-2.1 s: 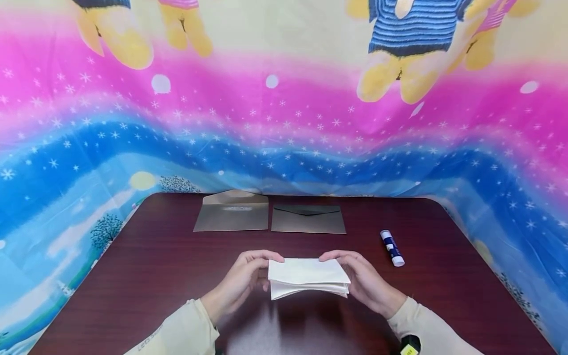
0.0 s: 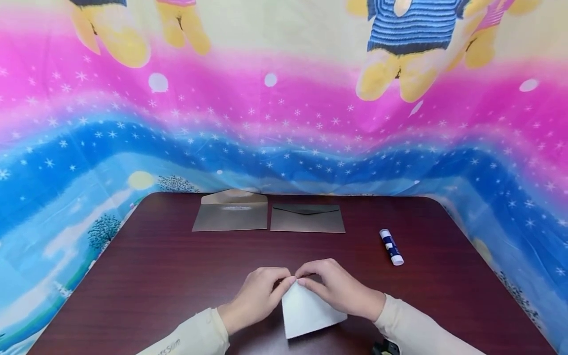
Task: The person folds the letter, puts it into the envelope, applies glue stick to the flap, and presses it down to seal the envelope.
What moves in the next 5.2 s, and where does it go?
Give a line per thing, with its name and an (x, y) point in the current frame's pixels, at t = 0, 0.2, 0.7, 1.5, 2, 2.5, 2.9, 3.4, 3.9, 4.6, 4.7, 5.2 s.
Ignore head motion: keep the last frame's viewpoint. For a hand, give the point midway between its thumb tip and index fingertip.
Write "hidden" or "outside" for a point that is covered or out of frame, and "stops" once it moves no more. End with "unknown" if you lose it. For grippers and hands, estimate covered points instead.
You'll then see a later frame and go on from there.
folded white letter: (310, 311) (309, 297) (323, 281) (310, 293) (294, 253) (305, 252) (306, 254) (308, 257) (309, 258) stops
left hand: (296, 287) (292, 283) (296, 295) (296, 284) (284, 266) (267, 249) (230, 222) (208, 223) (209, 231) (200, 210) (201, 209) (201, 217)
right hand: (297, 283) (302, 270) (314, 251) (311, 261) (317, 253) (317, 262) (318, 263) (320, 265) (321, 267) (325, 262) stops

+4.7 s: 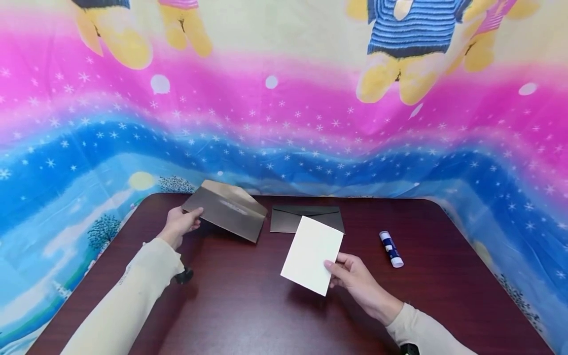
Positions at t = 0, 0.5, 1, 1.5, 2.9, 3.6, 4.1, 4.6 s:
folded white letter: (312, 255) (312, 260) (308, 264) (292, 265) (302, 253) (300, 255) (304, 260) hidden
gold envelope: (226, 211) (226, 222) (238, 239) (261, 254) (270, 259) (277, 261) (282, 265) (287, 267)
left hand: (201, 210) (201, 218) (219, 219) (249, 230) (256, 234) (264, 240) (260, 242) (265, 246)
right hand: (325, 263) (325, 263) (319, 264) (302, 260) (315, 254) (307, 255) (300, 260) (290, 270)

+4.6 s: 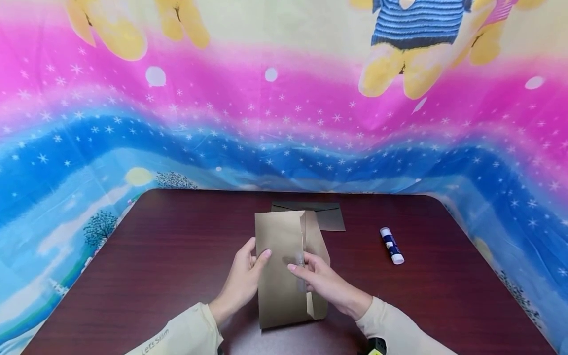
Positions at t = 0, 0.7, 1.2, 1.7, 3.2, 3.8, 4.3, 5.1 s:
gold envelope: (288, 267) (289, 261) (276, 247) (266, 229) (289, 254) (293, 266) (294, 271) (293, 273)
left hand: (264, 244) (279, 254) (266, 244) (255, 232) (247, 263) (250, 275) (251, 282) (251, 280)
right hand: (291, 268) (299, 256) (306, 254) (316, 264) (334, 262) (335, 271) (338, 278) (338, 279)

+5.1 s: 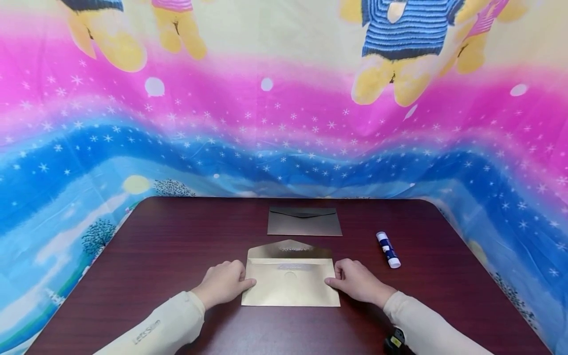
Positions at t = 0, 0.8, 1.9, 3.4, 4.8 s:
blue and white glue stick: (388, 249) (388, 249) (387, 248) (336, 256) (299, 289)
translucent glue stick cap: (382, 236) (382, 236) (381, 236) (322, 248) hidden
left hand: (249, 285) (250, 280) (285, 276) (290, 276) (294, 294)
right hand: (335, 283) (337, 277) (388, 248) (339, 258) (292, 299)

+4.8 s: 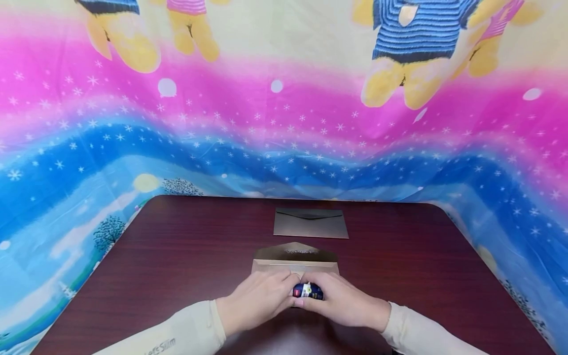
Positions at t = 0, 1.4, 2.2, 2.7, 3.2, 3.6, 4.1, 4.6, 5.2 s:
blue and white glue stick: (306, 290) (352, 273) (345, 269) (345, 271) (343, 271) (343, 272) (342, 273) (341, 268) (324, 264)
translucent glue stick cap: hidden hidden (238, 256) (231, 245) (231, 237) (233, 237) stops
left hand: (301, 294) (239, 266) (246, 253) (239, 246) (237, 239) (238, 238) (241, 240) (242, 230) (298, 262)
right hand: (299, 299) (346, 282) (341, 275) (342, 276) (341, 276) (340, 277) (339, 277) (338, 273) (322, 266)

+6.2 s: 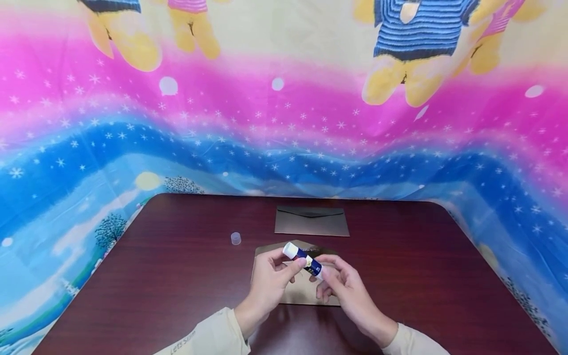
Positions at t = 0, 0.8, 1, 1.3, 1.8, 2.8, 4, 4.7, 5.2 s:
blue and white glue stick: (304, 259) (305, 262) (305, 262) (304, 261) (305, 264) (328, 255) (313, 250) (292, 251) (287, 254)
left hand: (308, 259) (308, 261) (308, 260) (307, 260) (312, 266) (274, 274) (271, 282) stops
right hand: (319, 270) (318, 276) (321, 280) (317, 277) (314, 270) (335, 255) (319, 249) (293, 252) (287, 256)

